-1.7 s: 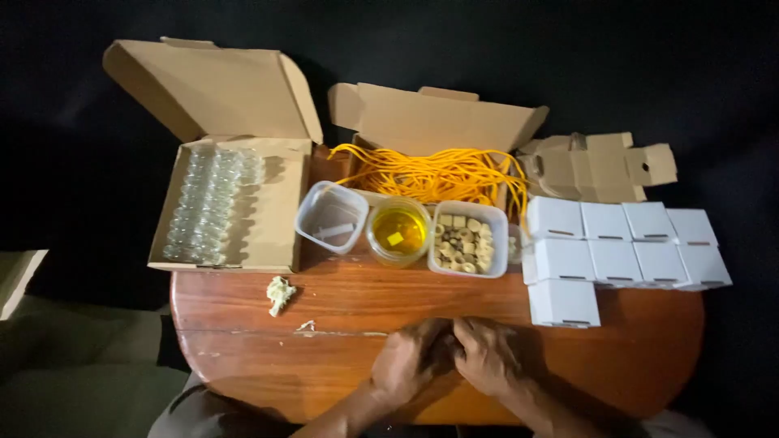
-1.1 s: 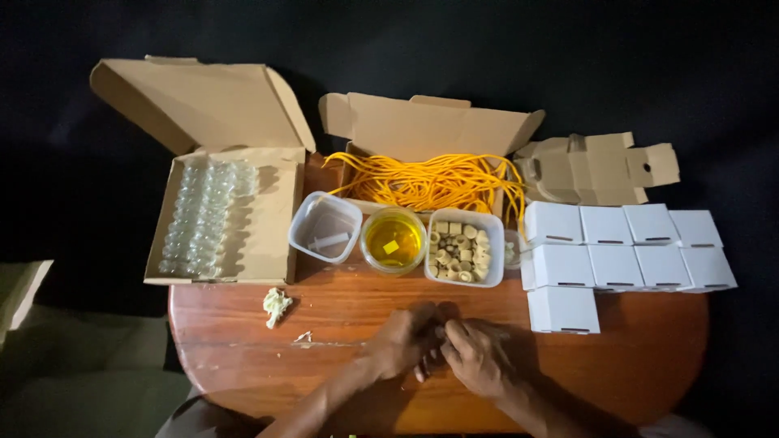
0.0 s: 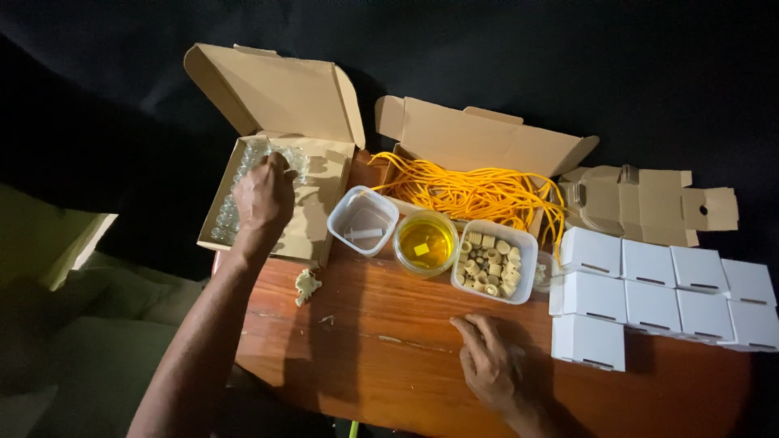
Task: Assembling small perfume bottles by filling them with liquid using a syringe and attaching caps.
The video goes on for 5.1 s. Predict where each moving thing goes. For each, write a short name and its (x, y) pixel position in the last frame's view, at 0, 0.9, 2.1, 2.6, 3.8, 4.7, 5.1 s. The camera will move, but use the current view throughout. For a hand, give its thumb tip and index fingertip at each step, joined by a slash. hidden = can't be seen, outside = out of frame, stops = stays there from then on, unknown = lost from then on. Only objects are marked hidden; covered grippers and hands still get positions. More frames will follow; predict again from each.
small clear glass bottle: (296, 175) (437, 347) (453, 323) (458, 324) (455, 311) (458, 314) (449, 318)
crumpled white tissue: (307, 285) (307, 285) (455, 335) (458, 336) (442, 307) (443, 303) (439, 297)
left hand: (294, 168)/(283, 176) (393, 345)/(392, 313) (440, 335)/(445, 330) (438, 345)/(448, 335) (435, 314)/(434, 309) (437, 311)/(438, 311) (434, 305)/(431, 302)
right hand: (474, 340)/(454, 318) (435, 353)/(436, 335) (456, 337)/(452, 321) (457, 339)/(455, 324) (454, 316)/(457, 309) (456, 320)/(453, 311) (450, 331)/(454, 324)

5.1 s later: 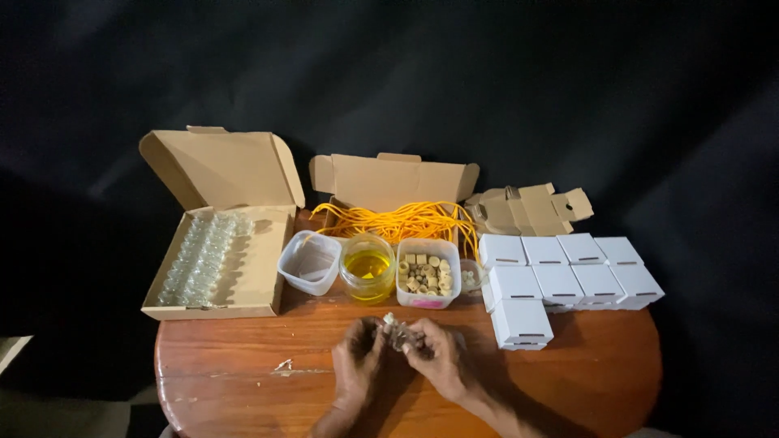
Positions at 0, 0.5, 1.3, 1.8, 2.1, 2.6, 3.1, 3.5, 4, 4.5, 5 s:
crumpled white tissue: (389, 321) (393, 325) (402, 331) (402, 332) (395, 323) (398, 328) stops
left hand: (386, 328)/(384, 327) (388, 330)/(387, 329) (400, 340)/(400, 337) (402, 340)/(403, 338) (389, 329)/(389, 331) (395, 335)/(395, 333) (397, 348)/(400, 337) (395, 337)/(393, 332) stops

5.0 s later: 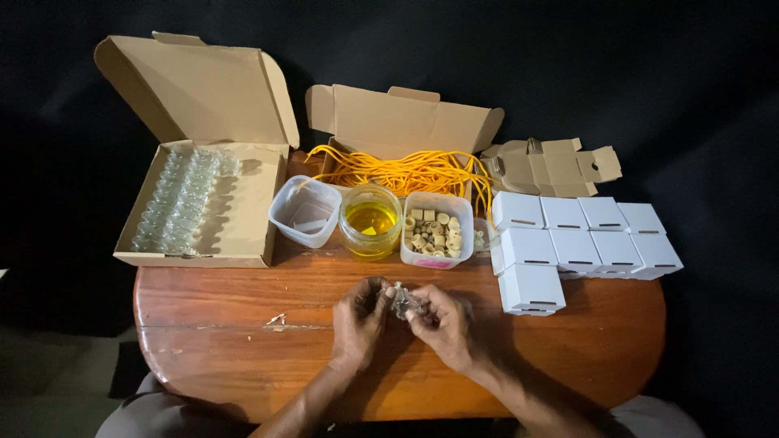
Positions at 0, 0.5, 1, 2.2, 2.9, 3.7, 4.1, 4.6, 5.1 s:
left hand: (392, 290)/(392, 289) (394, 294)/(395, 293) (394, 294)/(394, 291) (389, 300)/(393, 291) (397, 295)/(395, 292) (397, 296)/(393, 292) (402, 293)/(402, 291) (403, 295)/(401, 293) (408, 304)/(404, 304)
right hand: (408, 313)/(407, 307) (410, 310)/(411, 302) (410, 310)/(413, 308) (409, 311)/(408, 301) (414, 305)/(415, 295) (415, 308)/(416, 291) (419, 309)/(418, 291) (419, 308)/(420, 290) (420, 299)/(417, 285)

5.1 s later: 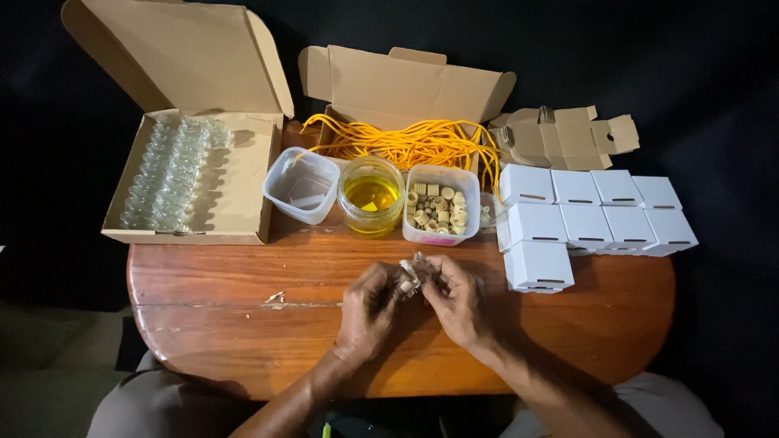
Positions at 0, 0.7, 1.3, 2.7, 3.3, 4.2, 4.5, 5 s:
small clear glass bottle: (413, 274) (408, 275) (411, 282) (407, 279) (407, 283) (406, 285) stops
left hand: (410, 283)/(406, 283) (415, 279)/(413, 262) (418, 283)/(410, 273) (415, 285)/(411, 269) (408, 284)/(410, 274) (405, 287)/(411, 275) stops
right hand: (422, 278)/(419, 263) (423, 285)/(419, 261) (414, 292)/(412, 276) (418, 279)/(418, 269) (420, 276)/(419, 285) (419, 277)/(419, 293) stops

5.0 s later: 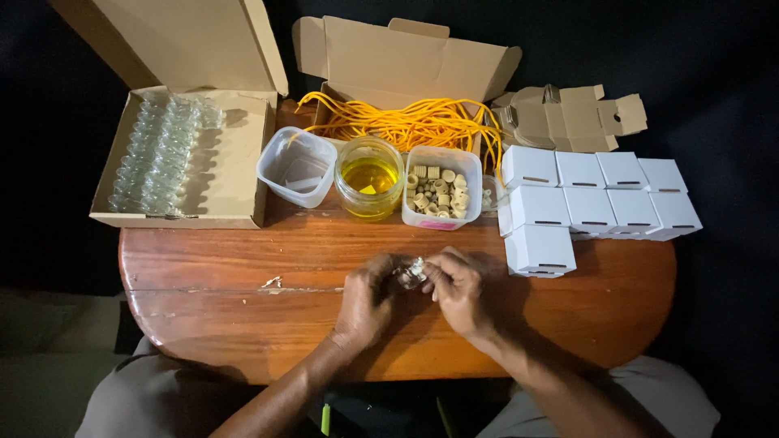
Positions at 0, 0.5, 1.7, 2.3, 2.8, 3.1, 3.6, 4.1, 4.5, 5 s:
small clear glass bottle: (409, 275) (411, 275) (403, 256) (411, 263) (411, 269) (409, 273) (406, 263) stops
left hand: (405, 273)/(414, 263) (408, 279)/(419, 266) (406, 252)/(412, 241) (413, 265)/(421, 256) (408, 259)/(422, 265) (411, 260)/(416, 285) (404, 247)/(417, 266) (399, 251)/(415, 268) (399, 247)/(415, 267) (394, 245)/(414, 260)
right hand: (423, 263)/(420, 277) (423, 261)/(421, 274) (413, 272)/(416, 265) (422, 268)/(423, 268) (427, 263)/(427, 262) (419, 269)/(419, 268) (415, 270)/(417, 269) (423, 262)/(424, 261) (421, 264)/(423, 263) (430, 256)/(433, 254)

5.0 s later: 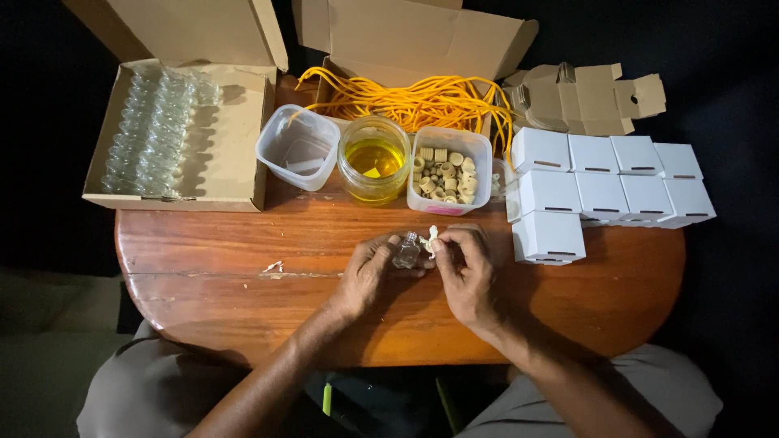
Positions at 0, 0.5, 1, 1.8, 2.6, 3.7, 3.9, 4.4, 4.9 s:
crumpled white tissue: (430, 241) (388, 274) (224, 258) (234, 262) stops
left hand: (401, 232)/(421, 248) (423, 251)/(418, 231) (427, 256)/(407, 240) (433, 264)/(414, 244) (433, 260)/(413, 239) (433, 253)/(426, 238) (433, 251)/(427, 236) (437, 257)/(432, 241) (439, 257)/(430, 240)
right hand: (437, 243)/(441, 241) (383, 289)/(380, 280) (230, 274)/(210, 267) (452, 277)/(451, 260) stops

